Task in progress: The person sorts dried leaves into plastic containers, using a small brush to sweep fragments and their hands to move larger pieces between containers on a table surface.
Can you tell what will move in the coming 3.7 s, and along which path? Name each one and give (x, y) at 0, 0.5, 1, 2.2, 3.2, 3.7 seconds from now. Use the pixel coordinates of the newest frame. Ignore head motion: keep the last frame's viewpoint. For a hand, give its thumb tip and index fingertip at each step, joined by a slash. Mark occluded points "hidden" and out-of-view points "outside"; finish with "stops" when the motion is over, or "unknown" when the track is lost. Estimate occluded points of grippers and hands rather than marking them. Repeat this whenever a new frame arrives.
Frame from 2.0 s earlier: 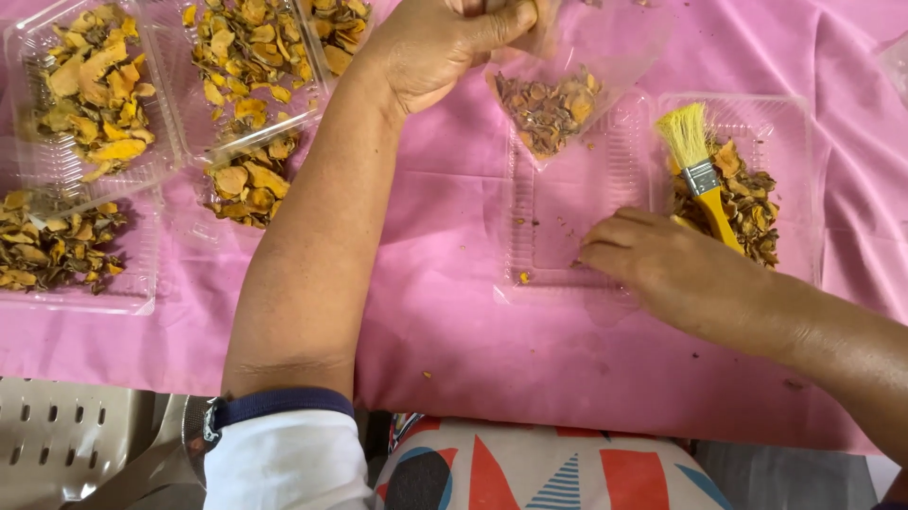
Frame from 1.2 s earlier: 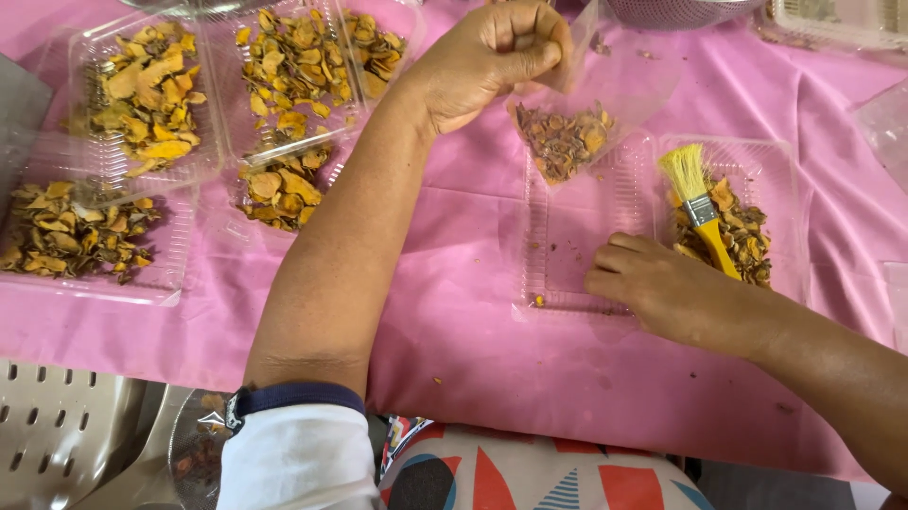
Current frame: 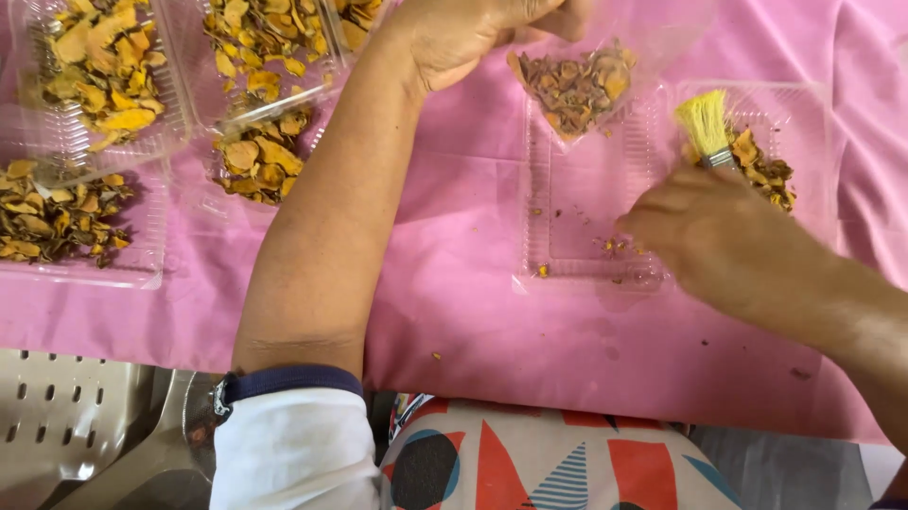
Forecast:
small clear plastic bag of dried leaf fragments: (576, 76) (579, 77) (579, 69) (594, 69) (686, 8) (654, 33)
left hand: outside/(577, 10) (565, 9)/(579, 12) outside/(552, 15) outside (627, 33)/outside outside
right hand: (671, 233)/(624, 223) (651, 247)/(621, 261) (567, 262)/(531, 268) outside outside outside

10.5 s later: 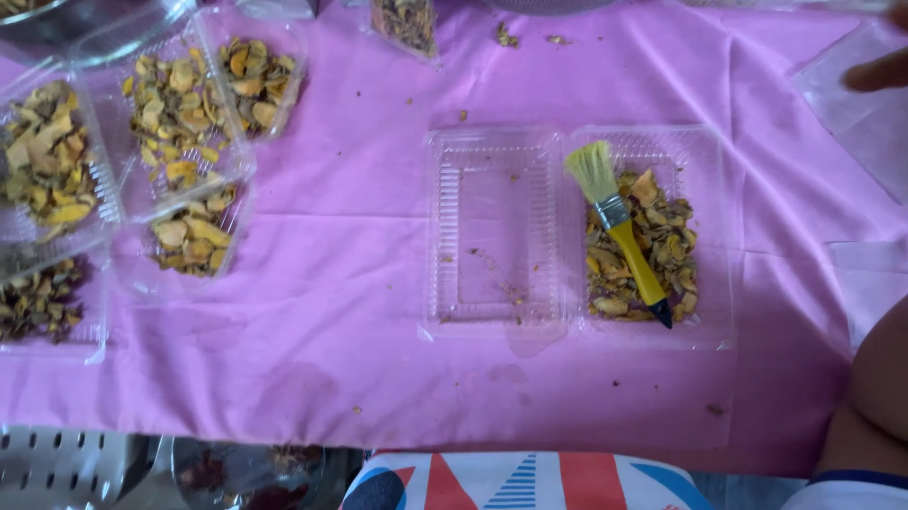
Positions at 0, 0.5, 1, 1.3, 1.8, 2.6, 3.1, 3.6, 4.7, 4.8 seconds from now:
yellow paintbrush with black tip: (620, 232) (628, 212) (635, 200) (709, 157) (731, 170) (611, 248) (706, 258) (797, 203) (731, 222) (753, 206)
open clear plastic clamshell container: (570, 229) (570, 229) (562, 215) (524, 225) (525, 223) (523, 230) stops

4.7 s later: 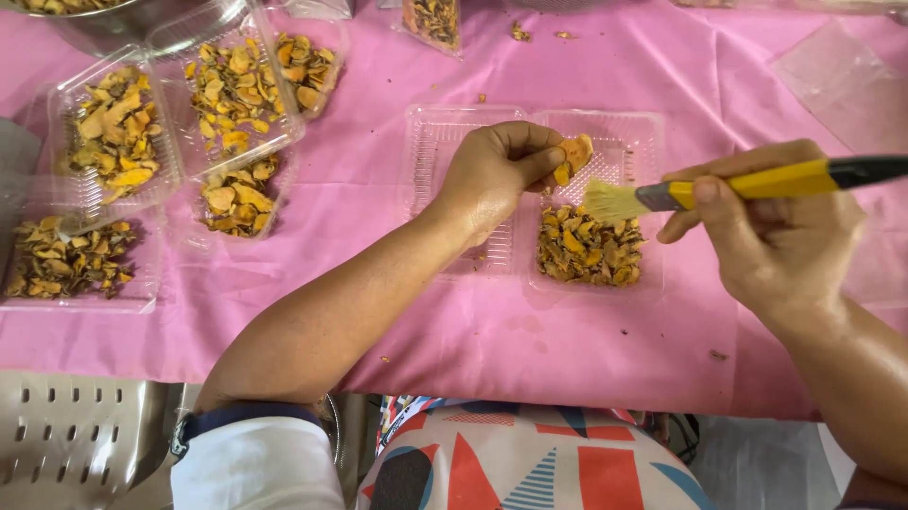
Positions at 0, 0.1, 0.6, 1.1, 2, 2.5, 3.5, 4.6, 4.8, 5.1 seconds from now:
yellow paintbrush with black tip: (717, 188) (735, 171) (723, 110) (721, 121) (746, 122) (667, 143) (696, 94) (694, 93) (714, 59) (729, 64)
broad orange dried leaf piece: (573, 153) (575, 149) (589, 147) (515, 133) (440, 172) stops
elongated yellow dried leaf piece: hidden hidden hidden hidden hidden hidden (553, 157) (564, 78) (567, 81) (568, 97)
left hand: (566, 155)/(569, 149) (565, 151)/(569, 144) (578, 144)/(587, 134) (516, 132)/(521, 134) (550, 242)/(563, 253) (518, 247)/(527, 259) (528, 153)/(534, 165) (554, 102)/(558, 85) (557, 103)/(560, 85) (556, 112)/(558, 100)
right hand: (705, 174)/(702, 165) (726, 166)/(723, 158) (737, 81)/(743, 87) (719, 101)/(724, 101) (755, 95)/(755, 92) (652, 137)/(666, 137) (695, 81)/(684, 80) (700, 70)/(706, 74) (721, 47)/(729, 51) (746, 40)/(747, 49)

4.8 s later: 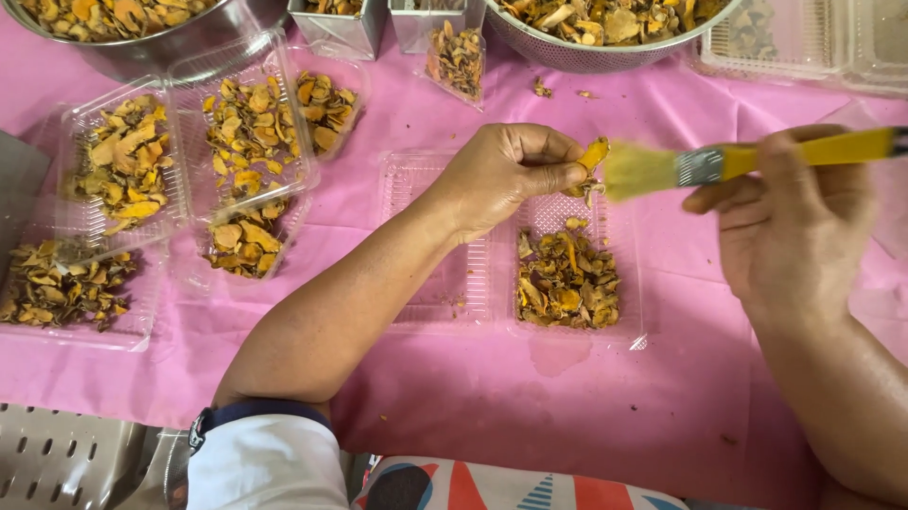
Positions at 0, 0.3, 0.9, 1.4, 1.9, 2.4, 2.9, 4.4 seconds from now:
yellow paintbrush with black tip: (749, 159) (764, 164) (724, 194) (727, 192) (714, 197) (711, 199) (707, 201) (733, 204)
elongated yellow dried leaf piece: (593, 154) (593, 170) hidden hidden (445, 198) stops
left hand: (583, 179)/(587, 161) (581, 187)/(584, 175) (405, 198)/(427, 200) (443, 211)/(462, 217) (548, 303)/(566, 313) (534, 296)/(561, 311) (514, 303)/(533, 310) (413, 213)/(447, 230)
right hand: (757, 148)/(765, 153) (783, 144)/(783, 152) (739, 164)/(717, 178) (743, 165)/(719, 179) (727, 174)/(727, 181) (722, 178)/(719, 182) (716, 178)/(714, 184) (756, 187)/(724, 188)

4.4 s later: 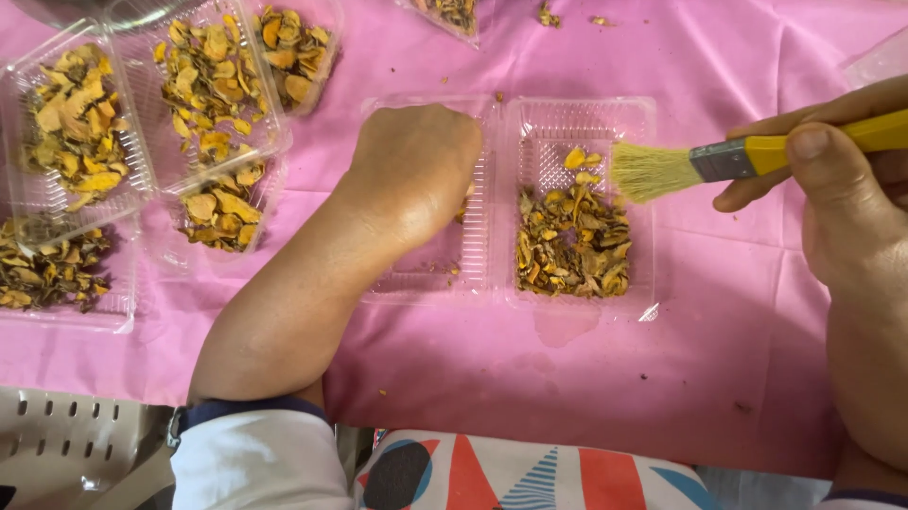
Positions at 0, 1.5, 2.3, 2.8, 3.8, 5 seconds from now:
yellow paintbrush with black tip: (773, 152) (736, 140) (781, 127) (762, 145) (778, 164) (820, 117)
left hand: (400, 173)/(438, 192) (571, 149)/(568, 144) (565, 236)/(568, 241) (518, 205)/(534, 223) (578, 176)/(590, 162) (566, 189)/(569, 208)
right hand: (805, 131)/(762, 132) (751, 104)/(751, 113) (823, 95)/(751, 114) (780, 107)/(771, 120) (809, 166)/(776, 143) (874, 106)/(808, 89)

